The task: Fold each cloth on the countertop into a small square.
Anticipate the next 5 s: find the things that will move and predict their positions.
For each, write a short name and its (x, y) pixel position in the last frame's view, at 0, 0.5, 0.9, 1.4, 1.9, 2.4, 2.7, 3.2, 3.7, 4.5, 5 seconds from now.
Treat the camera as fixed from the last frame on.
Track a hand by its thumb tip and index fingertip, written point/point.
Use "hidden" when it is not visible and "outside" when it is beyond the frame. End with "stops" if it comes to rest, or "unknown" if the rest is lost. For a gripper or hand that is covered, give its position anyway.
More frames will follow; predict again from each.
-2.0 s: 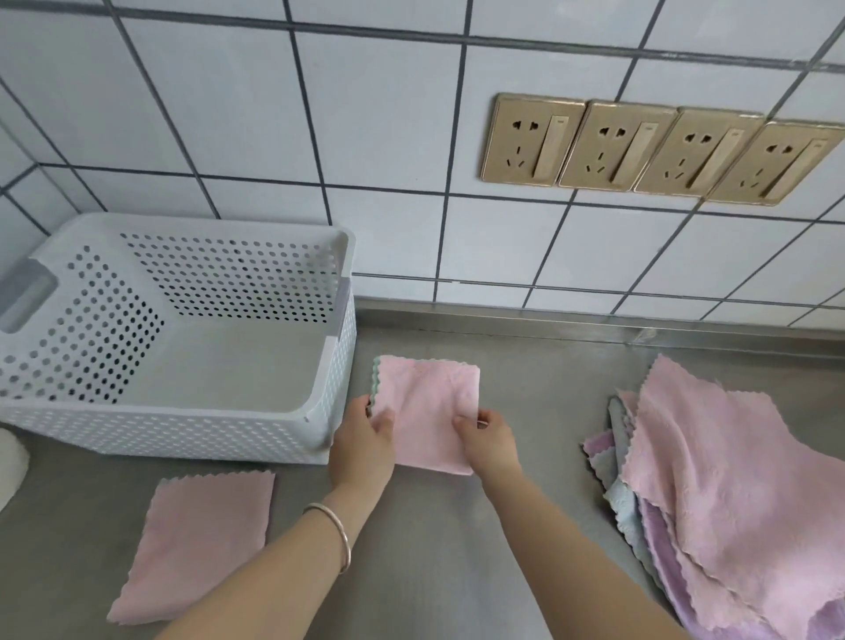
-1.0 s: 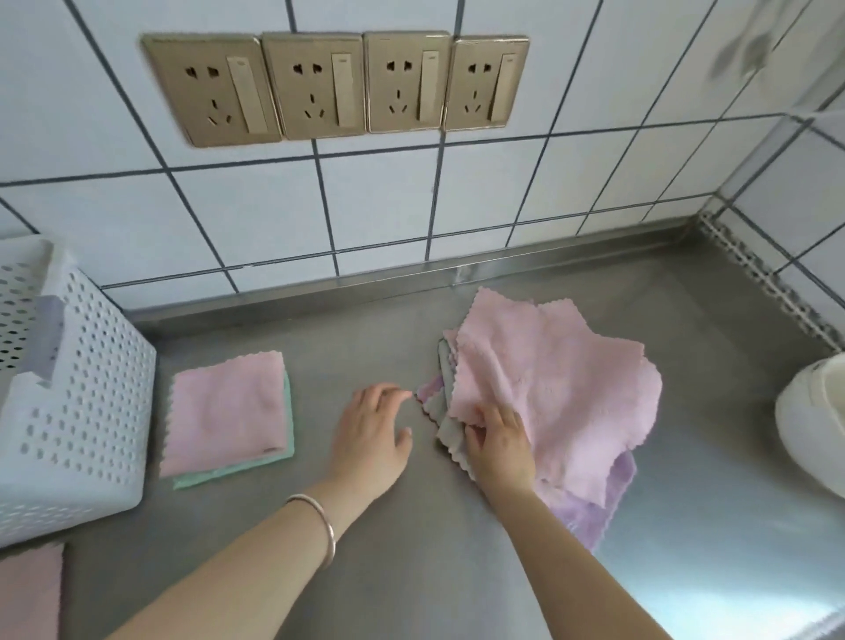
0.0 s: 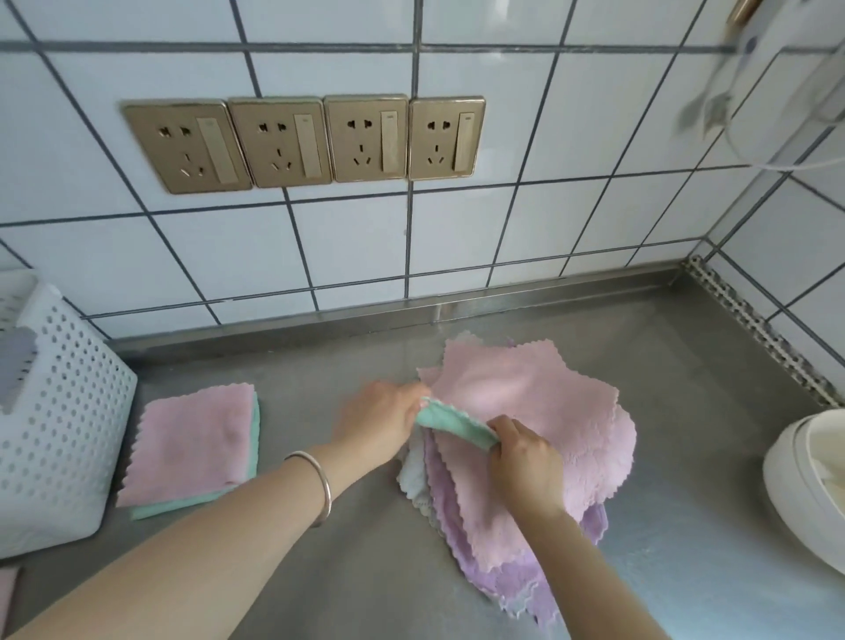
green and pink cloth: (508, 402) (305, 434) (50, 559) outside outside outside outside (233, 633) outside outside outside
left hand: (421, 392)/(427, 397) (109, 330)/(142, 329) outside outside (90, 639)/outside (102, 598)/(101, 616) (99, 602)/(78, 612) outside/(284, 590) (262, 613)/(267, 573) (115, 630)/outside (117, 627)/(113, 627)
right hand: (506, 444)/(496, 451) (444, 368)/(488, 384) (287, 478)/(287, 488) outside (357, 585)/(355, 604) (357, 543)/(367, 558) (351, 527)/(369, 527) (362, 639)/(392, 611) outside outside outside

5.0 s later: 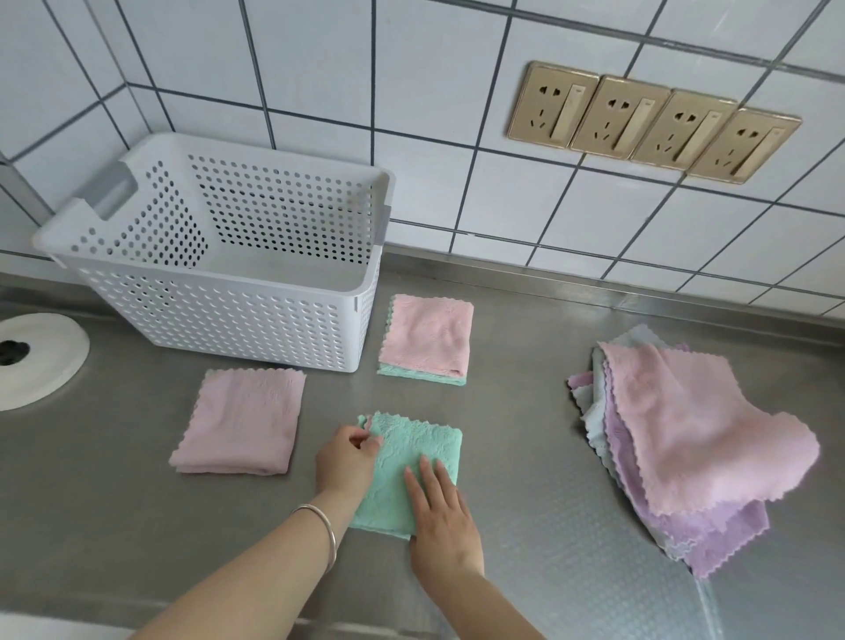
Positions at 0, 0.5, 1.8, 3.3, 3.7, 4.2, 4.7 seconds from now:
green and pink cloth: (404, 475) (396, 470) (275, 412) hidden hidden (245, 410) (245, 410)
green and pink cloth: (697, 428) (697, 428) (697, 428) (681, 420) (689, 416) (692, 406) (532, 339)
left hand: (378, 437)/(368, 438) (362, 429)/(357, 436) (219, 395)/(186, 386) (593, 447)/(605, 432) (638, 452)/(653, 444) (647, 370)/(620, 365) (453, 252)/(443, 255)
right hand: (411, 574)/(408, 481) (411, 574)/(402, 480) (278, 421)/(277, 413) (635, 463)/(636, 476) (633, 480)/(653, 469) (797, 367)/(819, 397) (695, 306)/(705, 329)

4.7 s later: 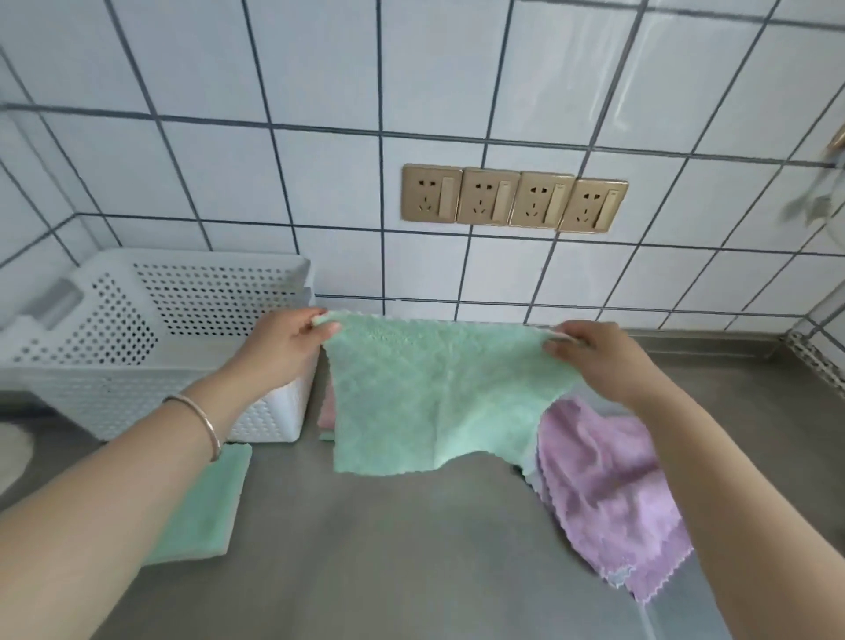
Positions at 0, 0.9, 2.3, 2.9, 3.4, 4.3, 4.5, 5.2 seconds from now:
green and pink cloth: (442, 389) (355, 600) (377, 560) (340, 556) (308, 549) (302, 559) (305, 557) (358, 384)
left hand: (337, 324)/(335, 328) (263, 592)/(271, 599) (333, 539)/(326, 511) (414, 525)/(401, 510) (296, 511)/(292, 533) (273, 534)/(253, 533) (287, 550)/(253, 549) (336, 388)/(319, 352)
right hand: (542, 343)/(554, 361) (476, 608)/(483, 627) (466, 563)/(484, 560) (427, 587)/(429, 575) outside/(334, 551) (298, 614)/(322, 568) (350, 558)/(372, 538) (389, 387)/(395, 392)

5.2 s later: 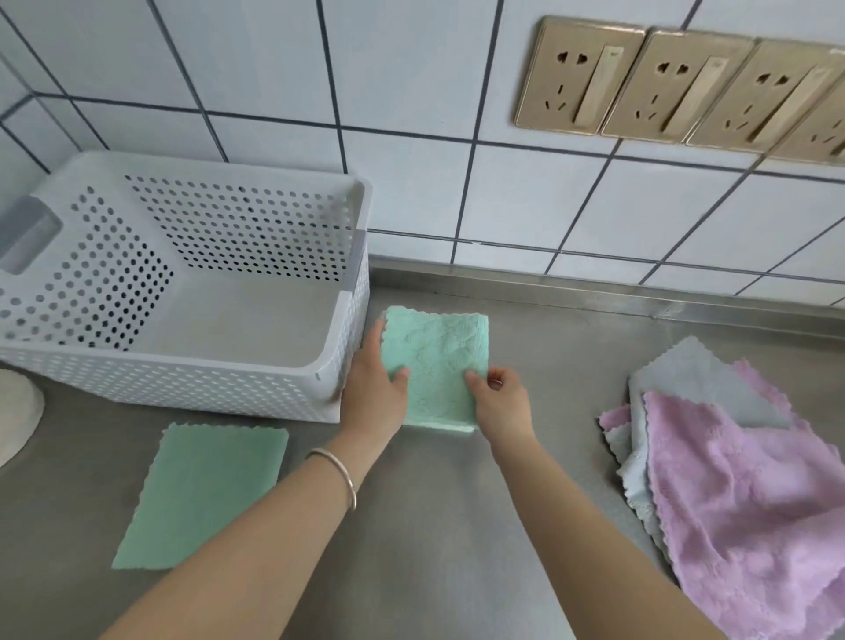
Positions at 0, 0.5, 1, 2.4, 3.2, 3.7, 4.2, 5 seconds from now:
purple and gray cloth: (753, 515) (753, 515) (757, 506) (629, 440) (438, 639) (437, 576) (435, 560) (429, 558)
left hand: (403, 365)/(381, 314) (399, 369)/(378, 334) (546, 464)/(550, 426) (515, 323)/(560, 326) outside (332, 520)/(333, 538) (335, 493)/(320, 490) (455, 624)/(444, 543)
right hand: (471, 368)/(476, 371) (459, 370)/(476, 372) (634, 555)/(665, 556) (827, 433)/outside outside (551, 559)/(557, 577) (548, 536)/(553, 536) (542, 604)/(571, 598)

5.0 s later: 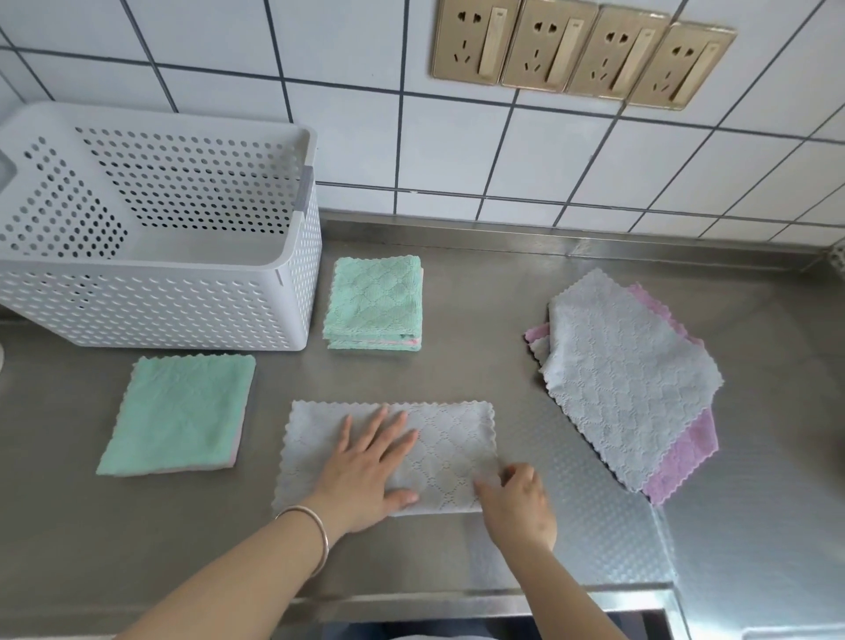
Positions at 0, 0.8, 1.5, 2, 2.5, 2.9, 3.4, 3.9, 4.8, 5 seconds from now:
purple and gray cloth: (389, 457) (362, 449) (342, 451) (345, 453) (207, 405) (174, 402) (161, 401) (177, 405) hidden hidden
left hand: (412, 497)/(402, 444) (368, 418)/(378, 435) (304, 438)/(296, 431) (303, 439)/(280, 451) (157, 384)/(144, 395) (145, 396)/(121, 386) (146, 399)/(134, 369) (144, 404)/(145, 373) (537, 427)/(554, 401) (579, 414)/(586, 400)
right hand: (483, 473)/(507, 470) (363, 507)/(359, 459) (331, 539)/(343, 460) (376, 453)/(385, 441) (251, 395)/(269, 394) (215, 386)/(254, 371) (198, 403)/(198, 376) (201, 414)/(234, 384) (592, 430)/(588, 439) (606, 423)/(626, 414)

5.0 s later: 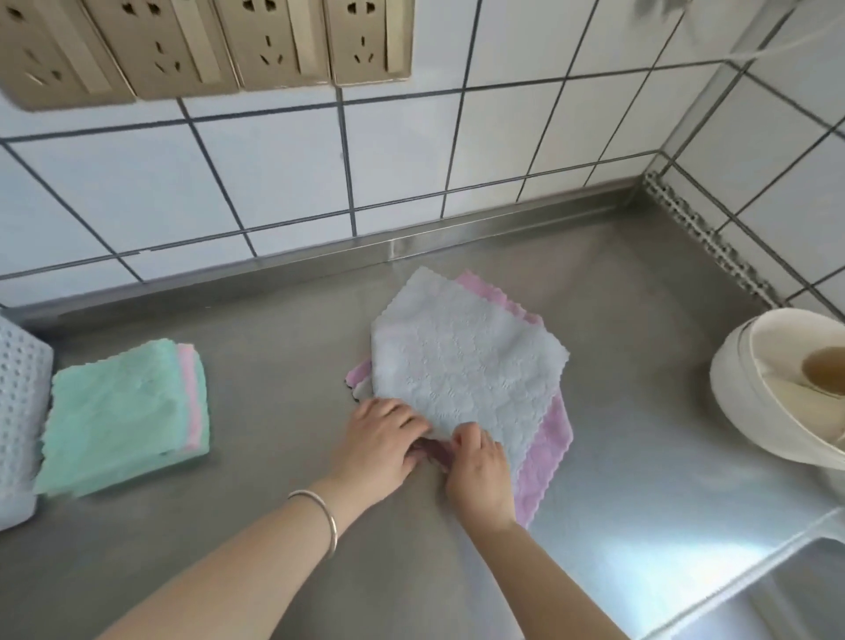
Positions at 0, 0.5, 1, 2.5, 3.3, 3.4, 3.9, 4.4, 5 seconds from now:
purple and gray cloth: (465, 366) (457, 314) (324, 284) (307, 546) (301, 538) (300, 537) (269, 547) (246, 555) (256, 551)
left hand: (414, 461)/(419, 440) (358, 292)/(379, 276) outside (68, 604)/outside outside/(233, 603) outside/(237, 598) (143, 615)/(194, 584) outside outside
right hand: (447, 459)/(457, 449) (551, 332)/(544, 338) (387, 224)/(387, 232) (344, 512)/(357, 519) (344, 605)/(380, 565) (346, 603)/(381, 582) outside outside outside/(182, 635)

